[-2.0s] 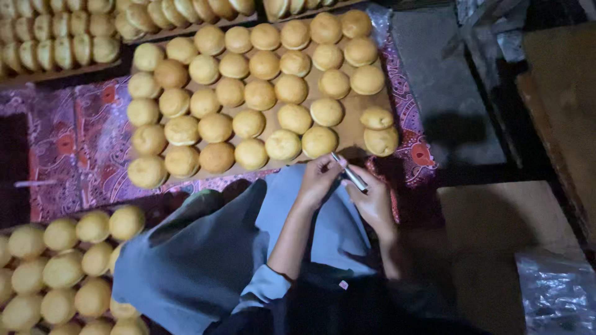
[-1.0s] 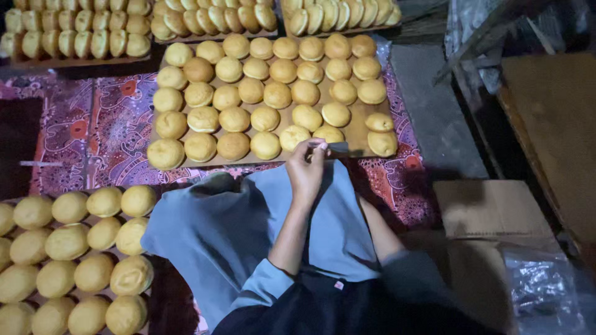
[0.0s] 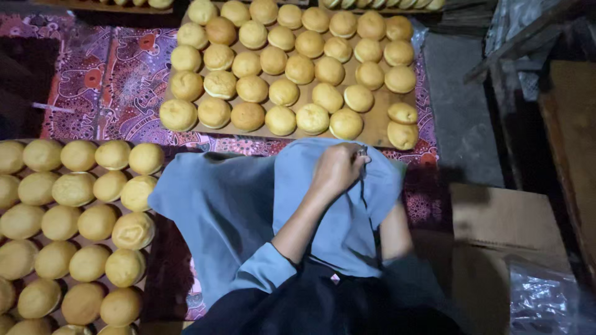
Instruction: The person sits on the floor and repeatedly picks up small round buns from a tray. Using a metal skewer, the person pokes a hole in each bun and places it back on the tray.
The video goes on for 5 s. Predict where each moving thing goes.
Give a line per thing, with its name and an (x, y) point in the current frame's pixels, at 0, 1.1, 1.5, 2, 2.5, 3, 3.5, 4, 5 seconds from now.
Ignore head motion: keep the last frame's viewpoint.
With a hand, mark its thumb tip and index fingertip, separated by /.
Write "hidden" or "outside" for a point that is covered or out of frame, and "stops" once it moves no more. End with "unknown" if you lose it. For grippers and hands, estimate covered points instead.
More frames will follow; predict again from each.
metal skewer: (362, 152) (402, 144) (383, 151) (386, 146) (382, 150) (377, 141) (379, 149) (378, 133) (375, 141)
left hand: (365, 159)/(358, 156) (345, 134)/(354, 143) (364, 141)/(365, 143) (390, 148)/(382, 153) (385, 160)/(379, 159) (381, 139)/(370, 147) (384, 140)/(375, 150) (385, 136)/(369, 143) (379, 127)/(376, 137)
right hand: (369, 159)/(361, 148) (392, 152)/(383, 152) (388, 153)/(378, 155) (381, 156)/(373, 158) (382, 153)/(373, 156) (367, 153)/(368, 156) (384, 152)/(375, 153) (379, 144)/(370, 144) (381, 145)/(369, 144)

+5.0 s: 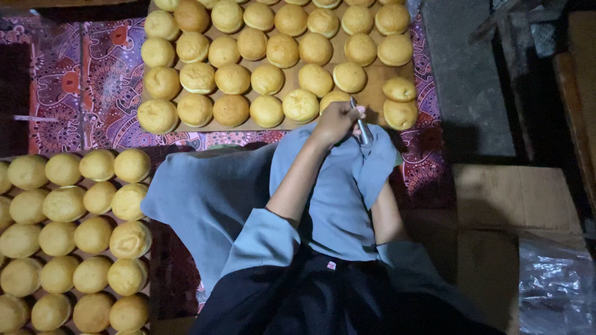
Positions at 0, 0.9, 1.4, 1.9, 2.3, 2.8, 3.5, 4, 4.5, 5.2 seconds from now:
metal skewer: (360, 123) (366, 138) (370, 134) (373, 138) (377, 142) (356, 116) (362, 122) (372, 125) (387, 153) (392, 153)
round golden bun: (349, 77) (349, 77) (349, 77) (349, 77) (349, 77) (349, 77) (349, 77) (349, 77) (359, 87) (351, 135)
left hand: (363, 106)/(362, 118) (370, 129)/(372, 134) (376, 137)/(374, 139) (377, 141)/(376, 145) (375, 146)/(377, 148) (353, 103)/(358, 112) (356, 106)/(359, 116) (360, 106)/(360, 111) (364, 97)/(342, 82) (343, 124)/(344, 111)
right hand: (367, 127)/(355, 127) (368, 131)/(365, 129) (367, 126)/(366, 119) (367, 123)/(363, 123) (373, 129)/(365, 128) (369, 146)/(362, 146) (360, 146)/(373, 119) (375, 132)/(382, 125) (399, 156)/(397, 157) (394, 157)/(397, 152)

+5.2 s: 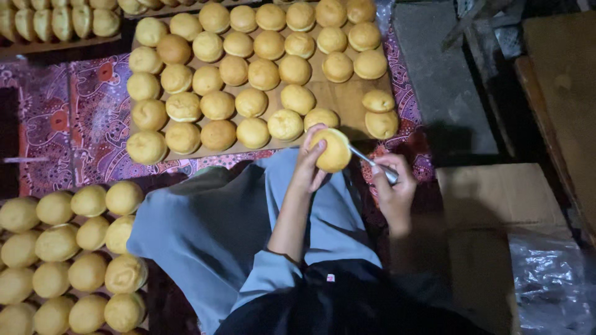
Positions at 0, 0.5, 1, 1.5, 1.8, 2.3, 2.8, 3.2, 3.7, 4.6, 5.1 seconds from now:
metal skewer: (372, 164) (355, 176) (358, 171) (373, 175) (369, 173) (363, 174) (361, 170) (374, 160) (418, 180) (370, 175) (337, 179)
round golden bun: (331, 150) (325, 163) (335, 172) (348, 173) (342, 175) (342, 180) (345, 178) (360, 156) (357, 124) (346, 122) (346, 122)
round golden bun: (321, 120) (321, 120) (321, 120) (321, 120) (321, 120) (321, 120) (321, 120) (321, 120) (321, 120) (313, 116) (291, 147)
left hand: (323, 139)/(324, 126) (318, 146)/(323, 139) (339, 152)/(343, 146) (355, 157)/(356, 150) (340, 157)/(342, 153) (341, 161)/(346, 157) (337, 157)/(344, 153) (361, 183)/(360, 139) (348, 137)/(369, 115) (304, 107)/(299, 100) (282, 139)/(281, 124)
right hand: (375, 168)/(377, 162) (368, 175)/(372, 181) (360, 152)/(364, 165) (364, 158)/(366, 171) (360, 154)/(361, 162) (352, 158)/(354, 169) (351, 155)/(356, 165) (383, 146)/(386, 155) (435, 176)/(437, 174) (386, 171)/(382, 175) (341, 183)/(347, 178)

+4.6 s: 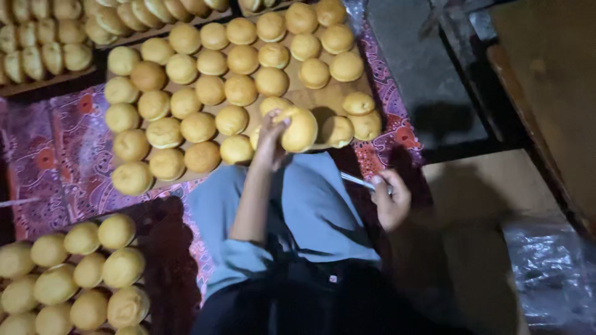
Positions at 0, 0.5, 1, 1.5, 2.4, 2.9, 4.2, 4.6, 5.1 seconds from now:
metal skewer: (361, 182) (327, 194) (310, 193) (314, 185) (324, 176) (327, 174) (349, 95) (357, 118) (340, 127)
round golden bun: (297, 129) (280, 163) (284, 169) (292, 176) (295, 180) (300, 184) (323, 101) (302, 105) (302, 115)
left hand: (287, 120)/(282, 113) (267, 157)/(265, 142) (271, 159)/(278, 143) (291, 162)/(289, 146) (296, 163)/(299, 150) (300, 161)/(305, 150) (324, 92)/(325, 86) (305, 133)/(308, 94) (295, 142)/(311, 105)
right hand: (376, 178)/(373, 181) (332, 197)/(337, 192) (317, 193)/(322, 195) (310, 171)/(312, 175) (312, 163)/(315, 168) (312, 162)/(315, 166) (340, 80)/(342, 88) (360, 119)/(356, 121) (344, 132)/(347, 131)

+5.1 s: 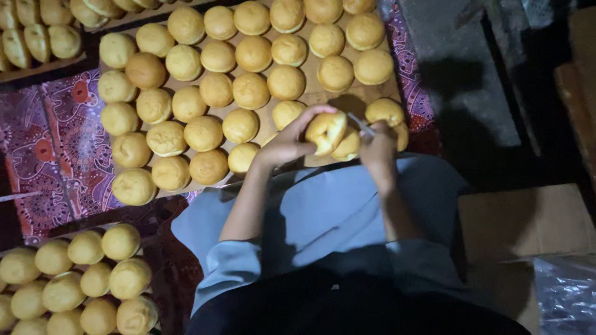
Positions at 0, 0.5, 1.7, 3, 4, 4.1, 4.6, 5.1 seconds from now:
metal skewer: (362, 126) (394, 89) (386, 79) (321, 150) (329, 145) (327, 148) (324, 145) (322, 143)
round golden bun: (325, 131) (342, 122) (335, 119) stops
round golden bun: (373, 66) (373, 66) (367, 49) (275, 151) (290, 153) (289, 162) (296, 162) (294, 159)
left hand: (313, 151)/(333, 111) (336, 143)/(343, 112) (359, 69)/(349, 42) (281, 131)/(280, 119) (293, 134)/(295, 125) (295, 134)/(299, 127) (291, 133)/(298, 127) (288, 132)/(294, 127)
right hand: (366, 131)/(369, 130) (389, 92)/(392, 94) (393, 80)/(394, 81) (323, 131)/(328, 144) (318, 128)/(323, 141) (309, 136)/(319, 147) (304, 133)/(312, 147) (304, 132)/(311, 145)

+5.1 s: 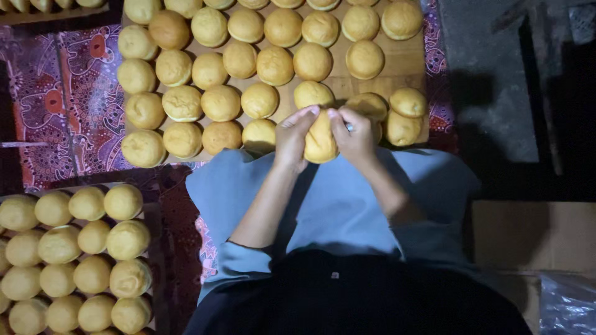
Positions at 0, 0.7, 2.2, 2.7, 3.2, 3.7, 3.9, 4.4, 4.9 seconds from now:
metal skewer: (348, 127) (351, 123) (414, 75) (414, 66) (412, 67) (406, 55) (339, 99) (328, 91) (325, 106)
round golden bun: (320, 138) (330, 132) (401, 63) (413, 68) (402, 73) stops
round golden bun: (401, 20) (401, 20) (401, 20) (401, 20) (401, 20) (331, 48) (261, 93) (289, 103) (270, 96)
left hand: (314, 110)/(320, 106) (315, 107)/(324, 106) (361, 89)/(377, 61) (368, 87)/(384, 60) (388, 15)/outside (317, 49)/(314, 17) (245, 75)/(245, 49) (269, 94)/(281, 83) (249, 87)/(251, 73)
right hand: (331, 112)/(336, 127) (342, 104)/(344, 116) (413, 80)/(419, 81) (414, 74)/(414, 79) (412, 76)/(415, 81) (419, 62)/(413, 61) (354, 102)/(353, 99) (338, 92)/(339, 90) (340, 104)/(335, 106)

